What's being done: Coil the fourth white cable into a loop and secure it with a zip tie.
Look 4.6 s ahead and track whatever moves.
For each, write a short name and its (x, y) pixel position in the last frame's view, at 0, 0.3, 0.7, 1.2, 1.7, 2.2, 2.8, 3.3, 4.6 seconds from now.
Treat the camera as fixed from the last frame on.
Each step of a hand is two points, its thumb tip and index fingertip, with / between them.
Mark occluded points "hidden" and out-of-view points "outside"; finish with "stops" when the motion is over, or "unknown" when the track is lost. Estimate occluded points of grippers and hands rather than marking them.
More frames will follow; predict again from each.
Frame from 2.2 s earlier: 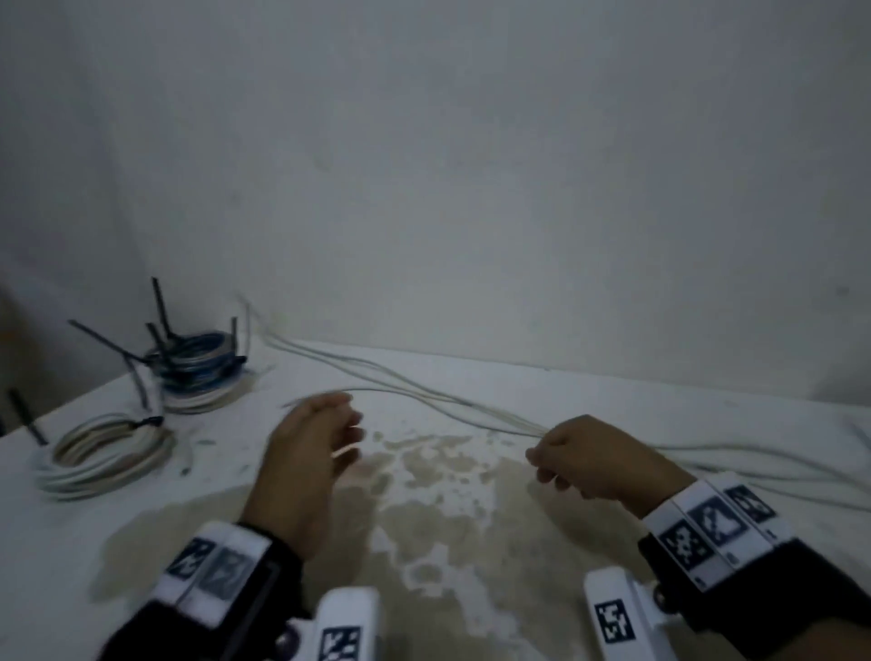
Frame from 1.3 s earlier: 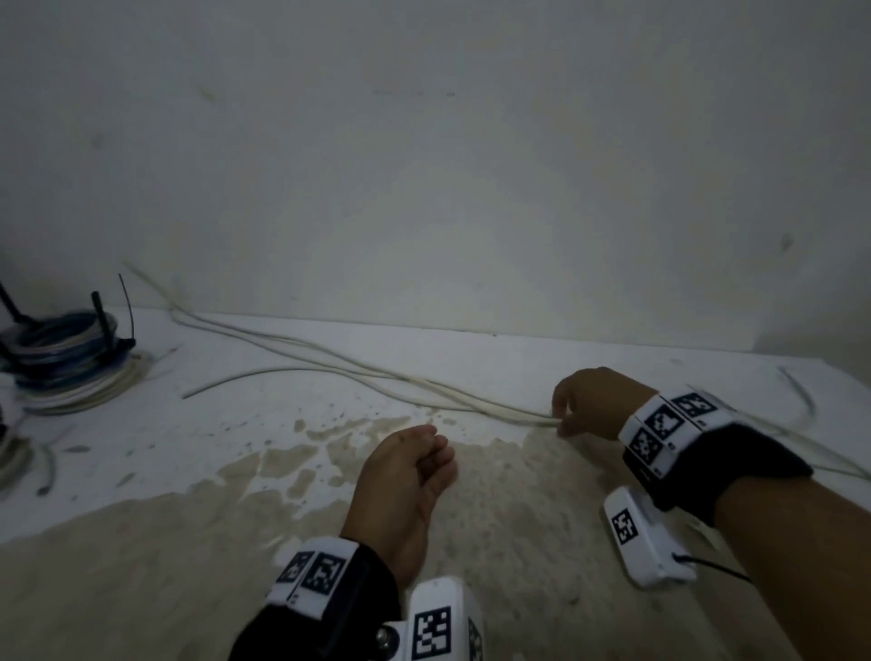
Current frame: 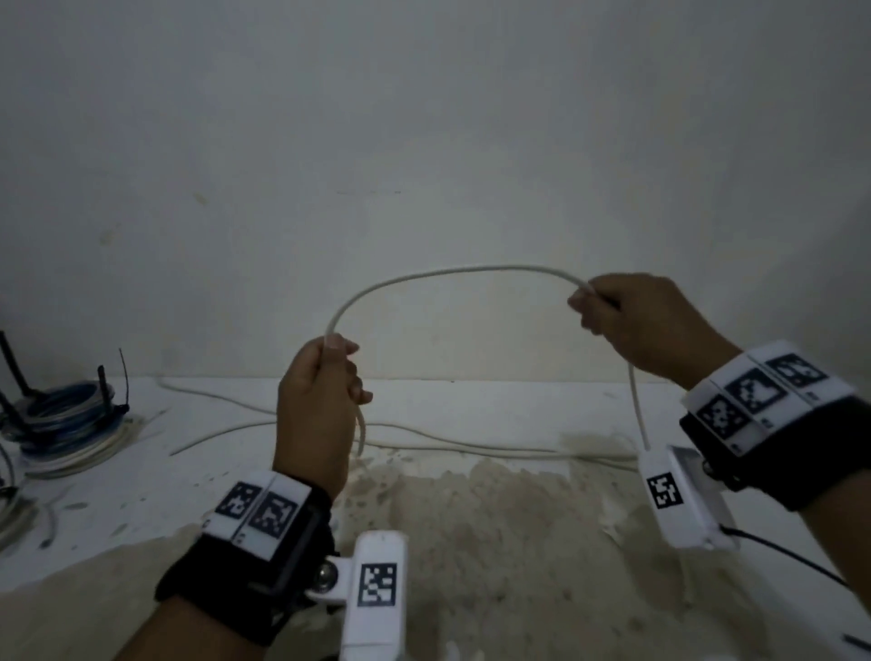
white cable: (470, 268) (509, 283) (483, 301) (478, 340) (456, 309) (458, 297) (360, 519) (346, 455) (299, 435)
left hand: (336, 341)/(363, 355) (462, 370)/(437, 350) (387, 314)/(395, 358) (333, 361)/(348, 393) (326, 419)/(340, 462) (253, 423)/(281, 434) (294, 389)/(315, 398) (346, 436)/(376, 459) (235, 358)/(267, 393)
right hand: (574, 295)/(577, 318) (550, 332)/(544, 350) (599, 350)/(596, 368) (559, 372)/(594, 285) (507, 285)/(504, 269) (551, 326)/(560, 337) (434, 524)/(418, 532) (370, 414)/(376, 410) (427, 529)/(421, 535)

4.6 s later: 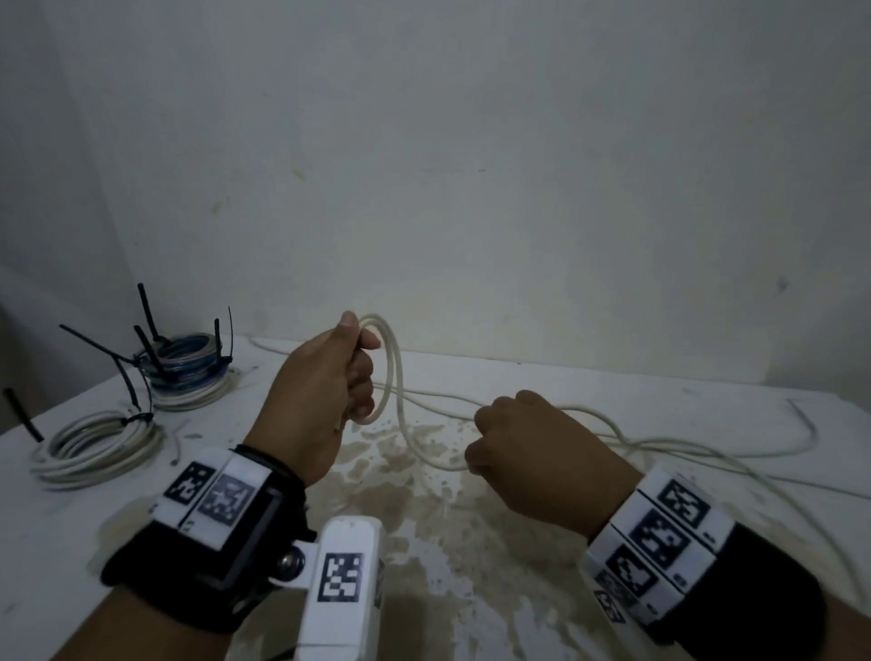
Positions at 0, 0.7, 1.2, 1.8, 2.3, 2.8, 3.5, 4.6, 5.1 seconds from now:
white cable: (395, 388) (419, 392) (439, 419) (454, 389) (455, 402) (465, 388) (600, 254) (598, 465) (588, 500)
left hand: (349, 312)/(374, 345) (428, 379)/(433, 411) (423, 344)/(448, 382) (407, 322)/(447, 357) (429, 332)/(444, 378) (435, 318)/(435, 342) (570, 343)/(591, 338) (548, 420)/(576, 420) (574, 434)/(573, 469)
right hand: (504, 490)/(501, 493) (430, 415)/(424, 421) (446, 352)/(421, 362) (460, 319)/(456, 347) (460, 340)/(446, 356) (450, 330)/(442, 346) (683, 208)/(647, 238) (615, 438)/(594, 453) (590, 455)/(579, 481)

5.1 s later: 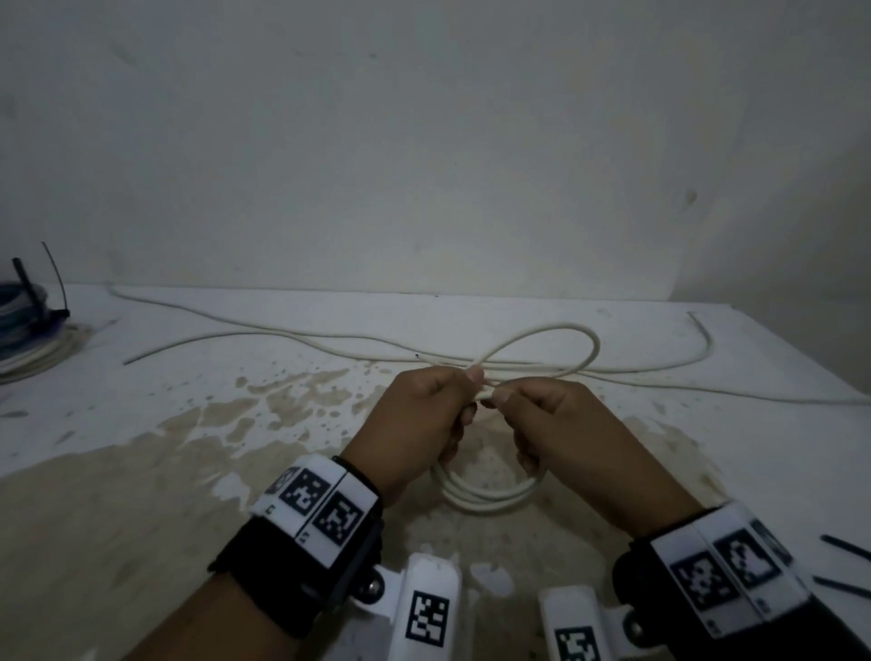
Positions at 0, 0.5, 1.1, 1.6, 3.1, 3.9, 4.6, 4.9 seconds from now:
white cable: (493, 436) (482, 419) (480, 389) (481, 457) (366, 350) (483, 447) (468, 482) (490, 448)
left hand: (477, 365)/(479, 404) (455, 345)/(474, 375) (428, 327)/(459, 341) (482, 342)/(486, 397) (329, 305)/(347, 321) (476, 395)/(496, 431) (473, 394)/(474, 429) (465, 371)/(465, 398)
right hand: (493, 387)/(481, 417) (541, 351)/(528, 345) (524, 343)/(513, 390) (488, 375)/(481, 380) (449, 479)/(419, 491) (490, 386)/(497, 392) (477, 409)/(460, 387) (513, 385)/(499, 388)

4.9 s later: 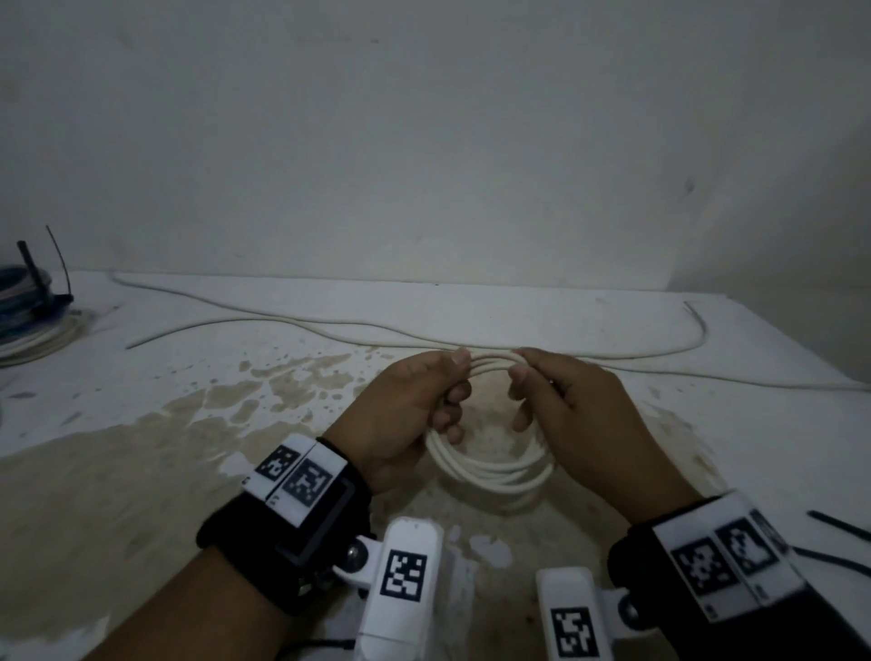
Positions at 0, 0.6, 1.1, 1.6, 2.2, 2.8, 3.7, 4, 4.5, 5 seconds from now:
white cable: (490, 425) (503, 449) (544, 478) (524, 463) (493, 422) (495, 414) (477, 408) (445, 391) (465, 409) (475, 387)
black zip tie: (833, 560) (833, 560) (833, 560) (839, 565) (643, 353) (490, 305) (519, 291) (475, 392) (472, 376) (472, 372)
left hand: (467, 350)/(467, 377) (481, 364)/(484, 379) (524, 376)/(546, 383) (501, 383)/(524, 388) (454, 354)/(467, 370) (460, 346)/(476, 359) (430, 345)/(450, 350) (396, 339)/(417, 332) (438, 350)/(470, 348) (451, 339)/(476, 345)
right hand: (513, 364)/(500, 368) (500, 384)/(477, 364) (531, 388)/(547, 396) (845, 575)/(839, 530) (650, 356)/(632, 361) (513, 323)/(498, 346) (535, 311)/(520, 328) (493, 413)/(481, 438) (475, 377)/(451, 389) (465, 381)/(448, 387)

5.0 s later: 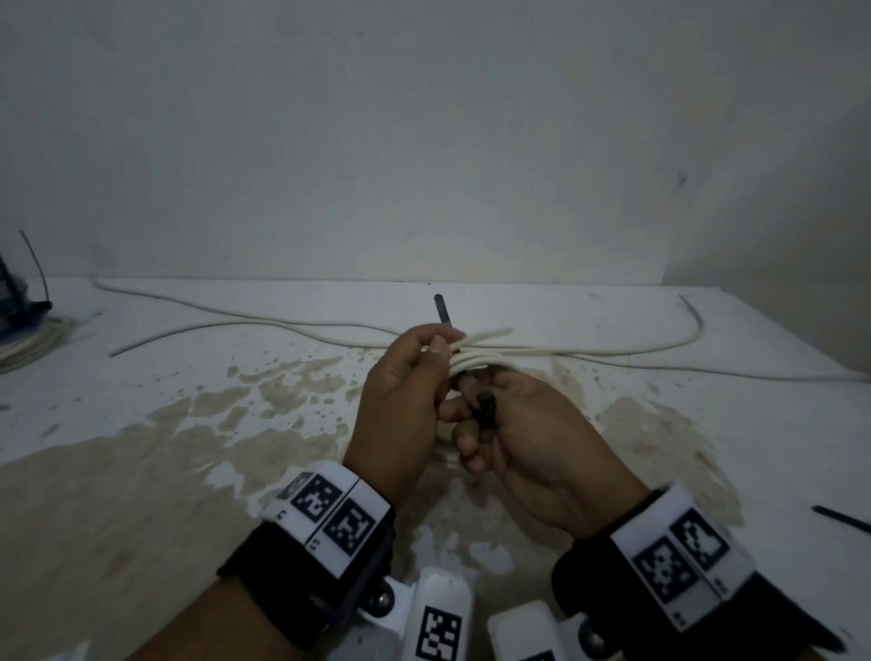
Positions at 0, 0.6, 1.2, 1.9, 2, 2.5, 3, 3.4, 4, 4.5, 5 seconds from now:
white cable: (470, 388) (447, 424) (449, 444) (466, 450) (468, 448) (473, 448) (479, 454) (475, 456) (480, 446) stops
black zip tie: (465, 375) (444, 378) (442, 398) (477, 402) (478, 403) (485, 390) (485, 384) (485, 374) (486, 373) (481, 368) (486, 360)
left hand: (444, 340)/(470, 345) (434, 344)/(454, 343) (434, 346)/(435, 311) (472, 358)/(476, 404) (474, 363)/(479, 397) (476, 363)/(492, 370) (476, 366)/(487, 404) (483, 368)/(494, 401) (467, 344)/(492, 367) (491, 358)/(498, 350) (485, 375)/(486, 370)
right hand: (460, 382)/(442, 389) (457, 375)/(432, 389) (469, 364)/(471, 327) (485, 350)/(474, 335) (486, 345)/(469, 357) (498, 343)/(483, 339) (489, 348)/(482, 370) (482, 353)/(482, 382) (488, 343)/(480, 347) (492, 345)/(480, 340) (511, 328)/(499, 326)

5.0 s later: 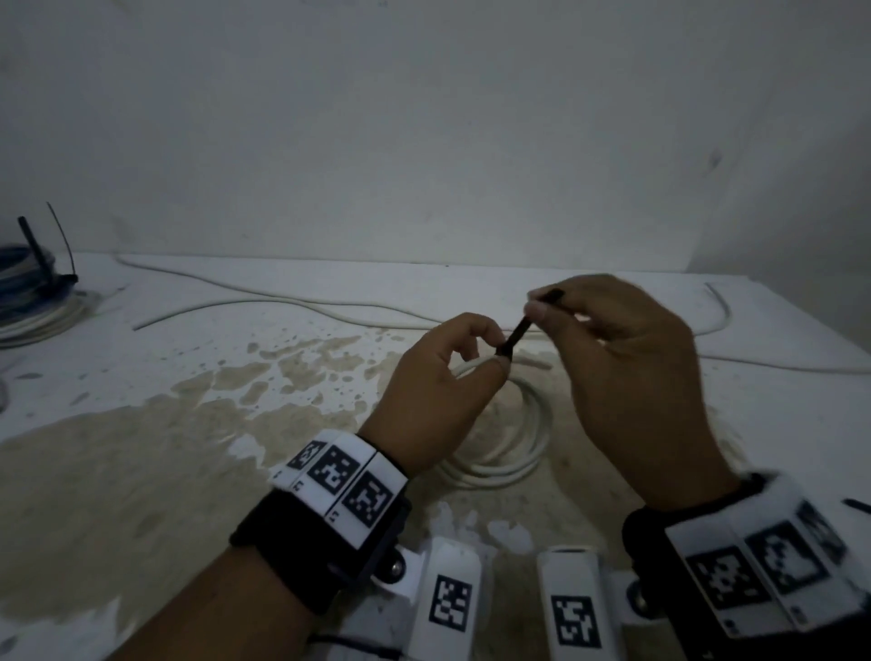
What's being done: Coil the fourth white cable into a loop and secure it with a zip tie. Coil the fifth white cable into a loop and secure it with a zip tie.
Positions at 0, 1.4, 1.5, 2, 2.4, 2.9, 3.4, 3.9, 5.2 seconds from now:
white cable: (497, 425) (504, 437) (503, 435) (508, 380) (447, 386) (68, 400) outside outside outside
black zip tie: (520, 330) (523, 329) (516, 320) (582, 296) (534, 312) (120, 322) outside outside outside
left hand: (507, 354)/(509, 349) (491, 360)/(495, 361) (486, 357)/(489, 360) (515, 380)/(512, 364) (417, 387)/(422, 368) outside outside outside outside
right hand: (537, 306)/(525, 303) (515, 339)/(506, 340) (507, 357)/(495, 338) (547, 327)/(546, 334) (484, 354)/(477, 349) (118, 367)/(130, 363) outside outside outside

